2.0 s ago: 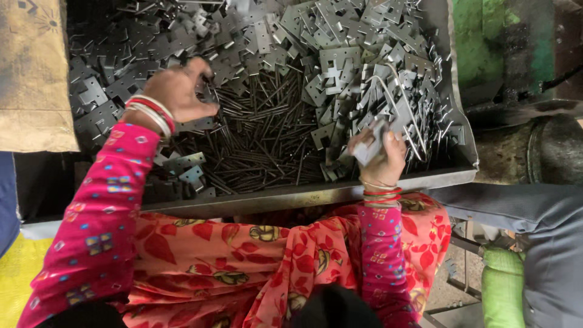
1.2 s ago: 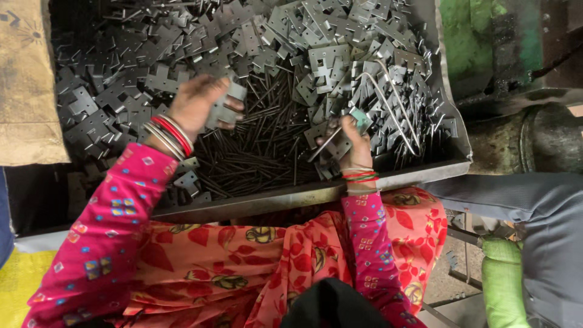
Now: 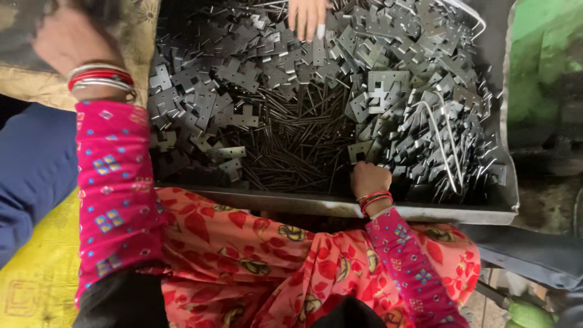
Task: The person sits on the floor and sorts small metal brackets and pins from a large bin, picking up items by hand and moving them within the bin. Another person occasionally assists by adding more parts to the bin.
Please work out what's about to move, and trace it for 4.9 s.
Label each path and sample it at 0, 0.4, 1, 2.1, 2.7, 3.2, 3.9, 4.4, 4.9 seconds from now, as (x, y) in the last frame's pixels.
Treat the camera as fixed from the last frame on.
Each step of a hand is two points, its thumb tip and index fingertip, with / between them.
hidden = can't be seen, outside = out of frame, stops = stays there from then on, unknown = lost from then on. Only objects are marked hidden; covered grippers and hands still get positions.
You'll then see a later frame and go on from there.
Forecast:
notched steel hinge plate: (179, 66) (68, 33) hidden hidden hidden hidden hidden hidden hidden
notched steel hinge plate: (188, 66) (88, 35) (88, 35) hidden hidden hidden hidden hidden hidden
notched steel hinge plate: (361, 152) (359, 151) (400, 139) (311, 159) (379, 153) (363, 158) (205, 93) (40, 25) hidden
notched steel hinge plate: hidden hidden hidden (305, 125) (320, 126) (322, 129) (184, 77) (60, 30) hidden
notched steel hinge plate: hidden hidden hidden hidden hidden hidden (357, 153) (344, 156) (362, 150)
left hand: (81, 22)/(72, 10) (229, 67)/(205, 63) (259, 128)/(260, 102) (305, 119)/(303, 121) (324, 125)/(320, 126) (330, 136)/(319, 130) (134, 30)/(121, 21) (206, 45)/(189, 29) (215, 99)/(208, 77)
right hand: (356, 173)/(361, 176) (356, 171)/(364, 171) (403, 163)/(403, 145) (312, 165)/(318, 160) (402, 136)/(389, 137) (371, 144)/(362, 139) (339, 163)/(355, 164) (330, 157)/(337, 156) (370, 139)/(357, 133)

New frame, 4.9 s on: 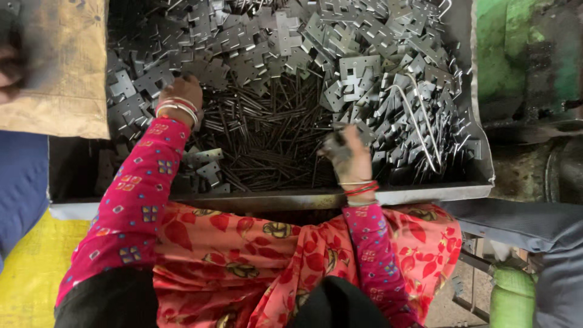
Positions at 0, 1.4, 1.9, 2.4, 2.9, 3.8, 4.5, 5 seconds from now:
bent metal wire tongs: (416, 121) (416, 121) (416, 121) (416, 121) (416, 119) (338, 138) (260, 140) (228, 128)
notched steel hinge plate: (344, 141) (376, 135) (329, 142) (303, 123) (210, 105) outside hidden hidden
notched steel hinge plate: hidden (259, 72) (298, 116) (313, 116) (223, 100) outside hidden hidden
left hand: (196, 105)/(186, 83) (252, 73)/(251, 58) (300, 129)/(290, 112) (286, 131)/(296, 108) (243, 96)/(254, 64) (285, 132)/(279, 113) (192, 162)/(183, 121) (111, 175)/(104, 171)
right hand: (352, 131)/(339, 126) (374, 123)/(373, 123) (326, 132)/(312, 126) (355, 152)/(364, 143) (406, 128)/(420, 126) (341, 136)/(343, 122) (282, 167)/(285, 146) (166, 121)/(167, 99)

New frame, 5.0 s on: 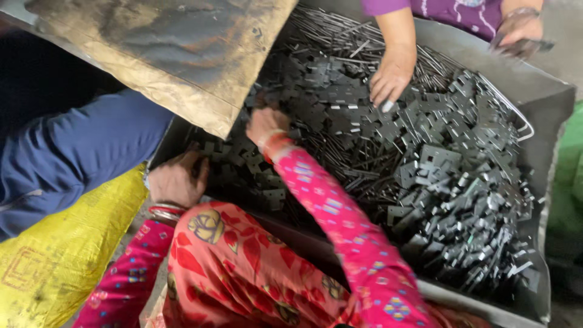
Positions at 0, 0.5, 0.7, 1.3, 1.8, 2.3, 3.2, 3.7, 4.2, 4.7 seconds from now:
bent metal wire tongs: (312, 162) (288, 140) (304, 158) (278, 159) (263, 168) (260, 178) (338, 170) (383, 165) (332, 197) (404, 164)
left hand: (204, 162)/(199, 155) (206, 162)/(199, 163) (207, 163)/(200, 163) (204, 159)/(198, 156) (207, 158)/(199, 155) (206, 159)/(199, 158) (206, 152)/(198, 156) (202, 152)/(197, 153) (200, 152)/(193, 153) (312, 205)/(323, 192)
right hand: (250, 130)/(259, 112) (313, 165)/(299, 128) (329, 190)/(323, 144) (309, 172)/(291, 142) (301, 188)/(285, 156) (284, 178)/(255, 166) (315, 198)/(289, 178) (401, 169)/(367, 149) (346, 210)/(340, 178) (382, 177)/(368, 165)

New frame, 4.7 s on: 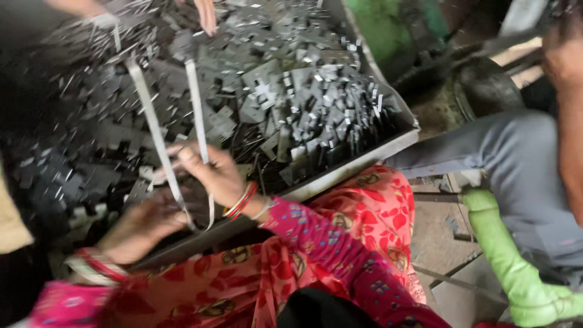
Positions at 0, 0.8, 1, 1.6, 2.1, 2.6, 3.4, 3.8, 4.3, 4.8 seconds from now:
bent metal wire tongs: (178, 137) (290, 107) (305, 102) (249, 139) hidden hidden hidden hidden hidden hidden
notched steel hinge plate: hidden hidden hidden hidden hidden hidden (270, 161) (290, 154) (225, 193) (276, 150)
notched steel hinge plate: hidden hidden hidden hidden hidden hidden hidden hidden (197, 149) (176, 138)
left hand: (178, 221)/(183, 199) (291, 107)/(289, 82) (281, 131)/(280, 107) (227, 184)/(222, 148) (304, 135)/(294, 113) (188, 180)/(176, 173) (224, 173)/(210, 159) (185, 153)/(183, 150) (194, 146)/(195, 138) (149, 131)/(178, 126)
right hand: (187, 157)/(170, 155) (328, 146)/(340, 134) (331, 145)/(342, 135) (331, 146)/(341, 138) (339, 148)/(338, 144) (248, 177)/(243, 165) (281, 157)/(283, 152) (291, 144)/(284, 139) (239, 195)/(238, 191) (266, 156)/(265, 151)

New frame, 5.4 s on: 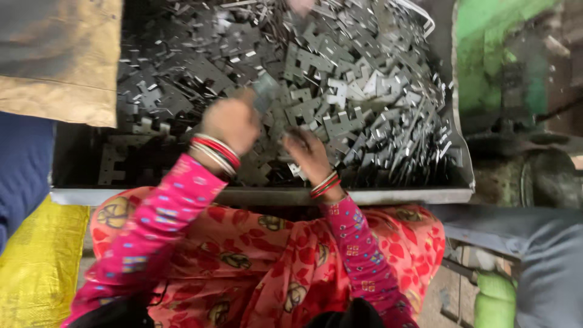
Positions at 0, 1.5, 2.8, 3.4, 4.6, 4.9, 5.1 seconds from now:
notched steel hinge plate: (261, 98) hidden (3, 32) (3, 32) hidden hidden hidden
notched steel hinge plate: (264, 91) hidden (23, 35) (23, 35) hidden hidden hidden
notched steel hinge plate: hidden hidden hidden (294, 160) (287, 158) (363, 141) (330, 153)
notched steel hinge plate: hidden hidden hidden hidden (249, 79) (274, 85) (298, 113)
left hand: (247, 113)/(241, 112) (268, 127)/(263, 120) (98, 49)/(91, 52) (183, 62)/(174, 56) (258, 91)/(259, 72) (267, 96)/(271, 78) (304, 127)/(302, 108)
right hand: (289, 143)/(290, 131) (277, 173)/(280, 165) (292, 165)/(293, 148) (299, 170)/(299, 154) (291, 171)/(294, 161) (350, 142)/(348, 136) (344, 139)/(332, 133)

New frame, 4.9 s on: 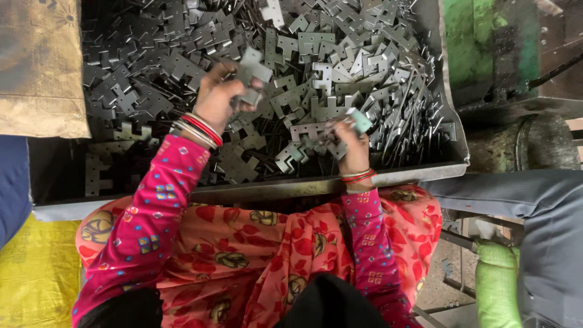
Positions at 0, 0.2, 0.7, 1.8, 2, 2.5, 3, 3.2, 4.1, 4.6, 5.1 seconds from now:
notched steel hinge plate: (349, 128) (316, 143) hidden hidden hidden hidden hidden hidden hidden hidden hidden
notched steel hinge plate: (250, 77) (278, 104) hidden hidden hidden hidden hidden hidden hidden hidden hidden
notched steel hinge plate: hidden hidden (298, 137) (364, 147) (302, 142) (265, 158) (308, 144) (292, 125) hidden hidden hidden
notched steel hinge plate: hidden hidden hidden hidden hidden (245, 62) (281, 110) (291, 107) hidden hidden hidden
notched steel hinge plate: hidden hidden hidden hidden hidden hidden hidden hidden (333, 134) (320, 150) (268, 159)
notched steel hinge plate: hidden hidden hidden hidden hidden hidden hidden hidden hidden (251, 86) (255, 110)
left hand: (243, 89)/(246, 69) (285, 119)/(282, 99) (86, 68)/(70, 57) (248, 120)/(252, 105) (246, 117)/(251, 99) (229, 70)/(236, 56) (297, 127)/(287, 104) (280, 129)/(273, 112) (245, 112)/(242, 95) (259, 112)/(261, 103) (262, 83)/(251, 83)
right hand: (335, 130)/(332, 124) (329, 127)/(317, 122) (286, 141)/(300, 128) (366, 134)/(355, 121) (290, 147)/(293, 145) (272, 166)/(275, 158) (321, 119)/(306, 123) (305, 128)/(288, 125) (340, 136)/(342, 134) (316, 138)/(307, 137) (269, 167)/(272, 157)

